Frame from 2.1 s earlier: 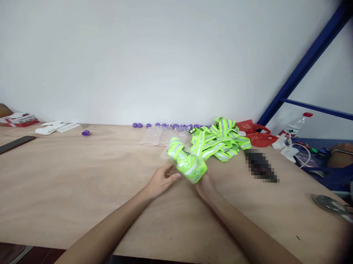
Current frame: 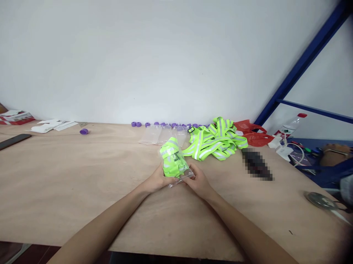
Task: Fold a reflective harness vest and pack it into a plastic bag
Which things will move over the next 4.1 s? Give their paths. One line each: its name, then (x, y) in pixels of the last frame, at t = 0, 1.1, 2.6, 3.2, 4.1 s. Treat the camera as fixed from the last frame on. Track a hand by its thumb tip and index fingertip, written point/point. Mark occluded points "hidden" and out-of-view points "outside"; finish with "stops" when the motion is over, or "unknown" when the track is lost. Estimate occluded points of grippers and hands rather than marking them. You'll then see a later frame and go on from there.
neon reflective vest in clear plastic bag: (174, 161) (175, 163) (172, 163) (174, 164) (166, 158)
left hand: (181, 179)/(178, 166) (179, 186)/(180, 166) (178, 174)/(178, 166) (182, 176)/(180, 166) (177, 166)/(172, 159)
right hand: (180, 174)/(184, 173) (179, 177)/(182, 157) (178, 180)/(177, 159) (182, 174)/(178, 161) (178, 169)/(177, 171)

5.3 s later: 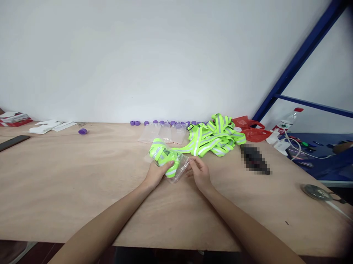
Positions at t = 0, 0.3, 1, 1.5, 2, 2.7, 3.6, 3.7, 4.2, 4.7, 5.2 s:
left hand: (174, 160)/(171, 157) (173, 158)/(171, 158) (179, 168)/(176, 160) (179, 167)/(176, 162) (179, 168)/(176, 162) (177, 167)/(174, 159) (176, 163)/(172, 159) (175, 162)/(171, 158) (174, 161)/(171, 158) (174, 162)/(172, 161) (174, 161)/(170, 163)
right hand: (187, 158)/(186, 163) (186, 159)/(187, 162) (189, 157)/(190, 161) (187, 159)/(187, 162) (188, 159)/(186, 161) (185, 160)/(187, 165) (181, 165)/(181, 167) (181, 164)/(180, 167) (180, 165)/(182, 169) (182, 168)/(181, 169) (181, 165)/(181, 170)

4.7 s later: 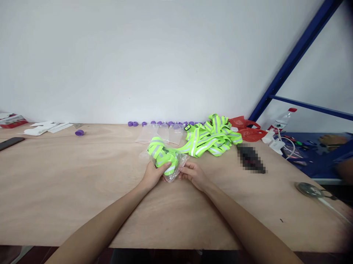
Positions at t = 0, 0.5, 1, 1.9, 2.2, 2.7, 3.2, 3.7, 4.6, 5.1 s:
right hand: (179, 168)/(178, 169) (178, 165)/(178, 170) (178, 166)/(178, 170) (178, 167)/(179, 171) (177, 169)/(177, 171) (177, 170)/(178, 174) (177, 170)/(178, 175) (177, 169)/(179, 174) (177, 170)/(178, 176) (174, 174)/(174, 175)

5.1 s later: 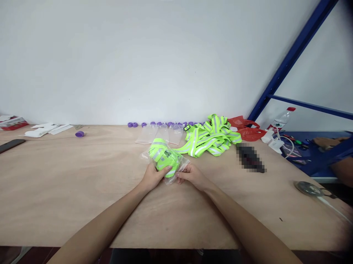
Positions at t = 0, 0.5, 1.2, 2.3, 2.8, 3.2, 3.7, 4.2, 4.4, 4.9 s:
neon reflective vest in clear plastic bag: (165, 158) (165, 159) (163, 158) (156, 155) (158, 155) (158, 154) (157, 154) (158, 155) (160, 156) (161, 156)
left hand: (171, 166)/(170, 165) (172, 166)/(170, 165) (173, 167)/(169, 163) (168, 159)/(167, 163) (168, 159)/(168, 163) (166, 157)/(167, 158) (169, 162)/(167, 160) (171, 164)/(169, 165) (173, 165)/(169, 168) (173, 166)/(169, 168)
right hand: (174, 174)/(174, 175) (175, 173)/(175, 176) (170, 178)/(172, 178) (172, 172)/(177, 169) (171, 175)/(171, 174) (173, 170)/(177, 173) (172, 171)/(179, 170) (171, 174)/(173, 174) (172, 174)/(175, 176) (174, 170)/(177, 172)

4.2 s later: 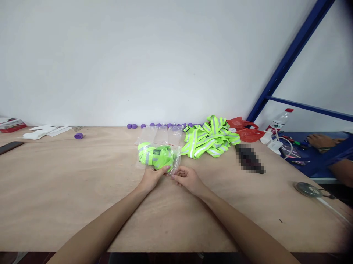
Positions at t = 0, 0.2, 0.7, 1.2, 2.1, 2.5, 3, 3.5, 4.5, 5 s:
neon reflective vest in clear plastic bag: (157, 157) (159, 158) (160, 158) (161, 158) (162, 159) (163, 158) (163, 158) (163, 159) (165, 160) (166, 160)
right hand: (170, 176)/(172, 176) (171, 176)/(174, 177) (172, 172)/(176, 174) (172, 174)/(173, 175) (171, 176)/(173, 176) (171, 176)/(174, 177) (174, 171)/(175, 173) (184, 160)/(183, 163) (183, 160)/(182, 165) (181, 163)/(184, 168)

